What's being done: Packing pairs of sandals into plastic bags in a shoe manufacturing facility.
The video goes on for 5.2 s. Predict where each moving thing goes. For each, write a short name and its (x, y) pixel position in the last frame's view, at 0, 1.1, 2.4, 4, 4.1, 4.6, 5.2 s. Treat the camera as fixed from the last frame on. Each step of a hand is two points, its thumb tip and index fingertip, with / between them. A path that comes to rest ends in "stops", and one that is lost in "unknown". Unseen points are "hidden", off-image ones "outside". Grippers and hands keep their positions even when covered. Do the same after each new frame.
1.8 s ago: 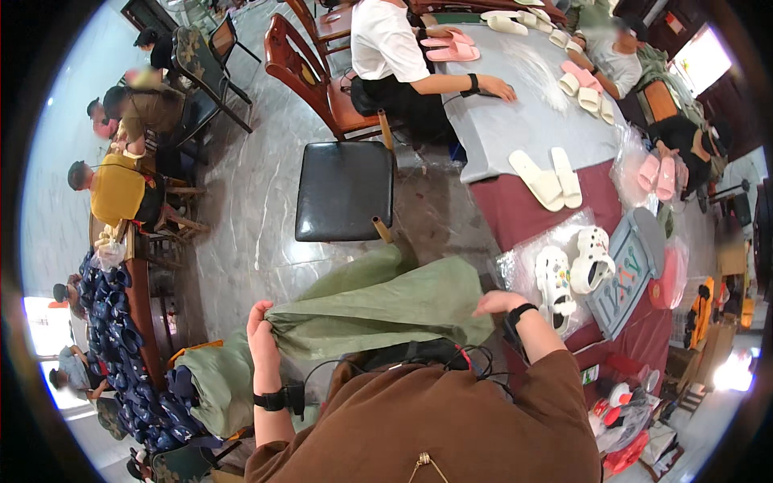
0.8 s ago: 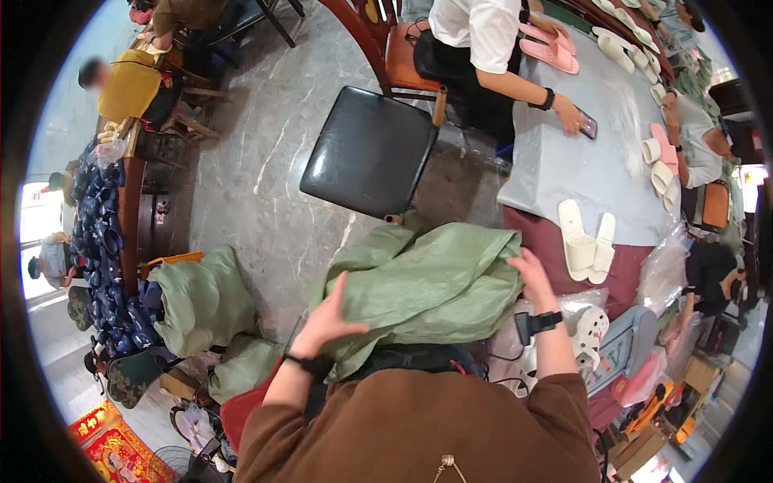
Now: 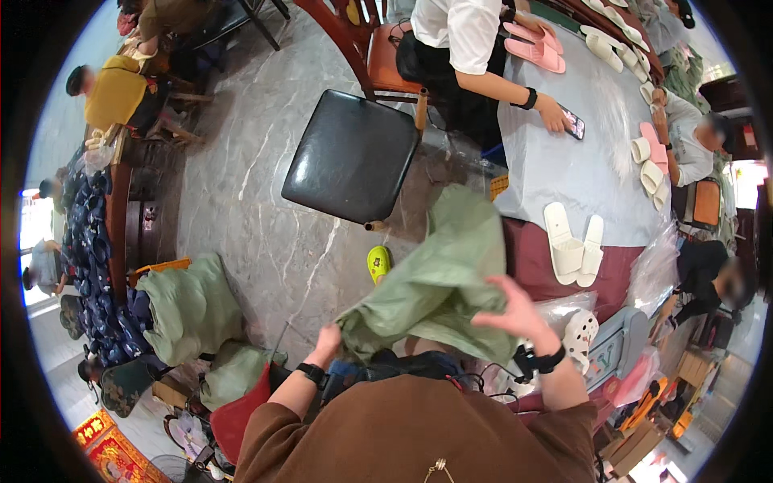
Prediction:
green woven sack: (441, 284) (466, 262) (484, 273) (423, 161) (425, 167) (395, 202) (389, 196)
left hand: (342, 324)/(346, 322) (400, 298)/(381, 272) (355, 299)/(354, 298) (386, 239)/(376, 233) (384, 242)/(377, 235) (330, 247)/(328, 239) (317, 228)/(308, 217)
right hand: (490, 315)/(495, 278) (502, 262)/(496, 253) (595, 198)/(596, 194) (439, 105)/(427, 93) (435, 109)/(425, 98) (425, 137)/(420, 127) (447, 206)/(455, 196)

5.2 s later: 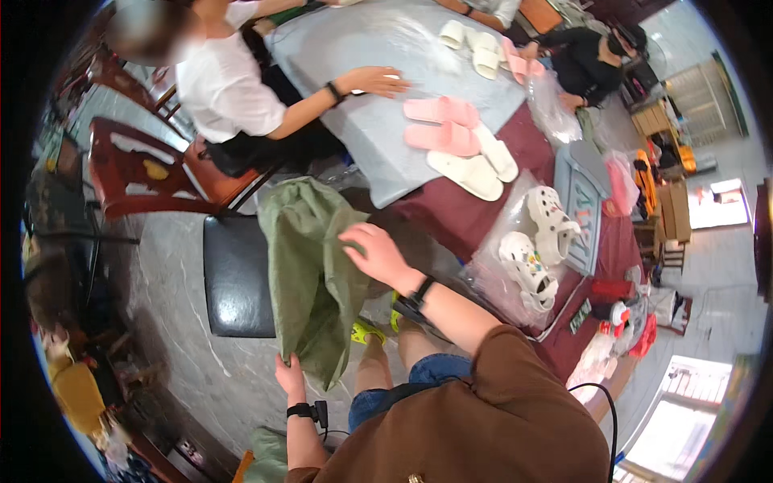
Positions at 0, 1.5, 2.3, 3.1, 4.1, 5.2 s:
green woven sack: (310, 278) (316, 292) (313, 290) (318, 282) (326, 271) (326, 271)
white clog with charms: (551, 223) (237, 219) (257, 223) stops
white clog with charms: (528, 270) (528, 270) (528, 270) (525, 264) (274, 423) (271, 364)
left hand: (293, 354)/(280, 353) (297, 350)/(285, 349) (298, 358)/(285, 355) (281, 360)/(269, 354) (253, 420)/(277, 397) (284, 376)/(259, 365)
right hand: (349, 250)/(346, 238) (271, 201)/(269, 195) (289, 209)/(288, 198) (552, 296)/(547, 281) (290, 402)/(277, 393) (309, 351)/(291, 340)

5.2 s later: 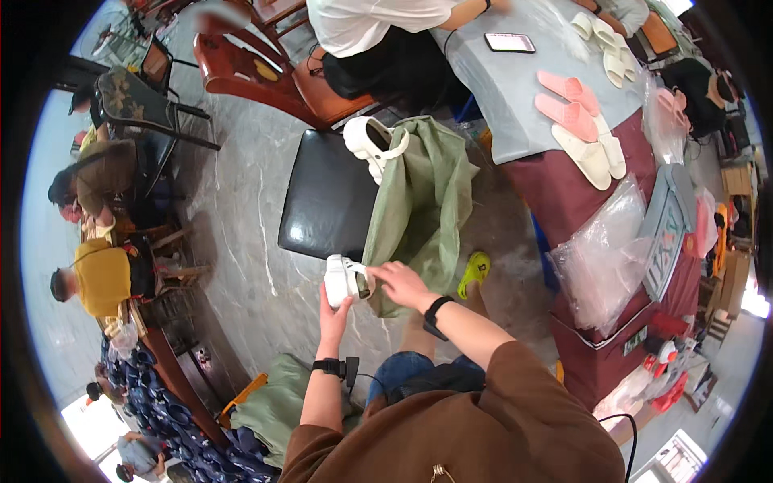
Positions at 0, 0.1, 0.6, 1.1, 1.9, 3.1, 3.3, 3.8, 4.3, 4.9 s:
chair with red back and black seat: hidden hidden hidden (458, 463) (426, 457) (482, 401) (481, 394) (501, 415) (516, 383) (524, 354)
left hand: (351, 298)/(328, 281) (347, 295)/(321, 278) (442, 306)/(450, 283) (511, 297)/(524, 285) (442, 293)/(459, 278) (431, 302)/(445, 290) (448, 294)/(463, 284) (484, 274)/(497, 258) (523, 195)/(528, 187) (479, 193)/(466, 193)
right hand: (388, 280)/(375, 263) (421, 267)/(415, 249) (534, 322)/(537, 314) (498, 452)/(497, 454) outside/(370, 481) (422, 436)/(434, 432) (425, 437)/(431, 430) (482, 475)/(489, 479) (515, 380)/(517, 382) (532, 354)/(527, 359)

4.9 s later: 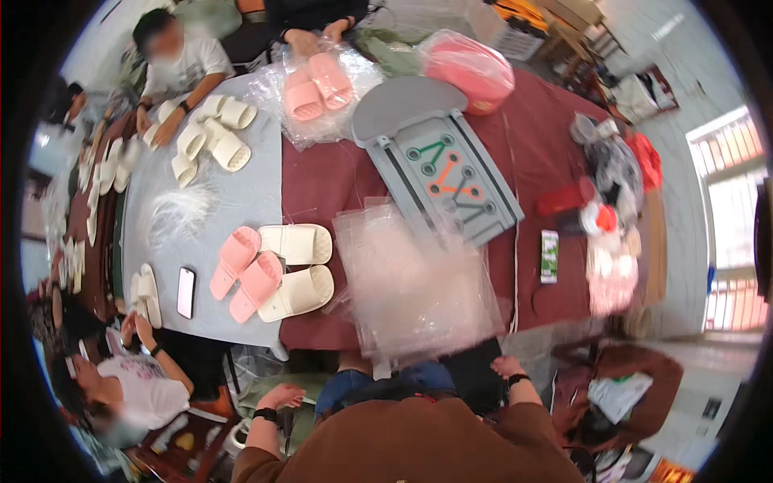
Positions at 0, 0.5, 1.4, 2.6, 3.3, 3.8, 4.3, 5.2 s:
pair of cream slide sandals: (296, 268) (296, 268) (296, 268) (296, 268) (322, 256) (420, 341) (416, 318) (393, 289)
left hand: (306, 390)/(305, 394) (377, 403)/(379, 406) (354, 361)/(351, 359) (306, 310)/(279, 303) (306, 246)/(311, 236) (419, 327)/(409, 303) (409, 336)/(398, 324) (401, 348)/(396, 332)
right hand: (489, 366)/(495, 367) (531, 380)/(530, 371) (489, 333)/(486, 326) (449, 345)/(446, 329) (448, 344)/(446, 331) (445, 343)/(453, 306) (442, 308)/(444, 297) (378, 286)/(386, 276)

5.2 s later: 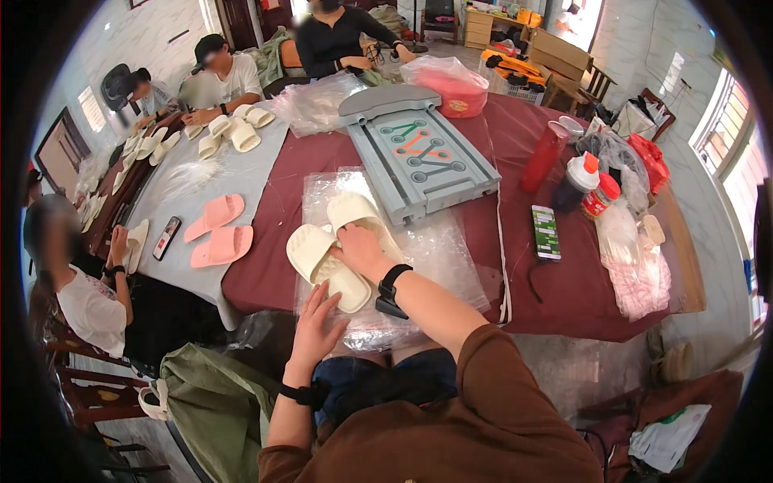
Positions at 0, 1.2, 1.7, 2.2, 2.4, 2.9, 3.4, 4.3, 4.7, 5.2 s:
pair of cream slide sandals: (344, 251) (455, 287) (397, 322) (336, 322) (339, 264) (352, 289) (367, 365) (325, 245) (285, 290) (285, 290)
clear plastic bag: (393, 266) (326, 284) (319, 267) (335, 260) (334, 250) (318, 253) (303, 269) (338, 271) (351, 294) (342, 293)
left hand: (343, 326)/(337, 295) (348, 323)/(344, 296) (361, 306)/(351, 260) (364, 300)/(362, 274) (358, 319)/(360, 288) (340, 300)/(343, 278) (313, 270)/(316, 252) (374, 330)/(393, 293) (311, 353)/(310, 323) (294, 355)/(290, 343)
right hand: (330, 247)/(341, 241) (477, 274)/(473, 255) (424, 311)/(420, 299) (366, 292)/(358, 279) (358, 247)/(366, 245) (384, 262)/(375, 247) (398, 345)/(390, 331) (323, 250)/(336, 235) (421, 318)/(417, 313) (422, 302)/(412, 298)

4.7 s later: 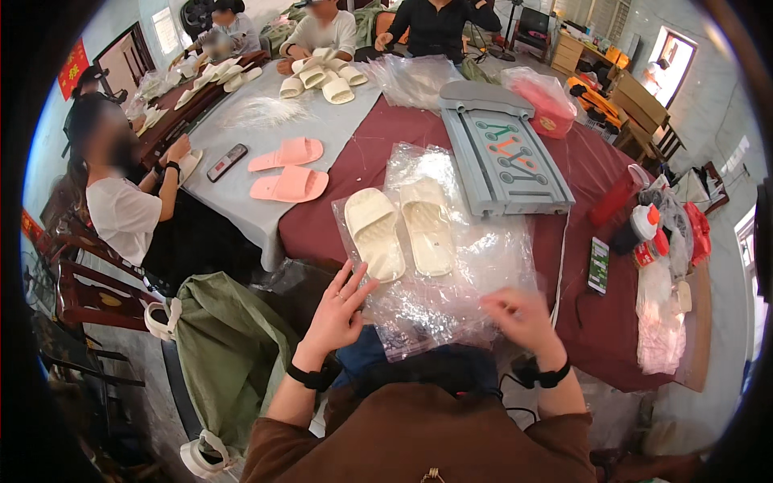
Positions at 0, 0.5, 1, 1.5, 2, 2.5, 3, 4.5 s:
pair of cream slide sandals: (401, 229) (401, 229) (401, 229) (397, 248) (396, 248) (390, 242) (288, 266) hidden
clear plastic bag: (417, 268) (409, 264) (406, 254) (399, 256) (395, 251) (388, 246) (292, 265) hidden
left hand: (363, 314)/(374, 282) (344, 310)/(345, 297) (351, 280)/(345, 288) (353, 277)/(356, 284) (373, 275)/(374, 274) (362, 294)/(374, 274) (301, 301)/(292, 281) (305, 185)/(272, 169)
right hand: (488, 307)/(485, 302) (487, 294)/(481, 287) (476, 271)/(480, 270) (426, 277)/(430, 254) (426, 280)/(436, 249) (424, 281)/(422, 256) (447, 285)/(465, 257) (460, 315)/(477, 279)

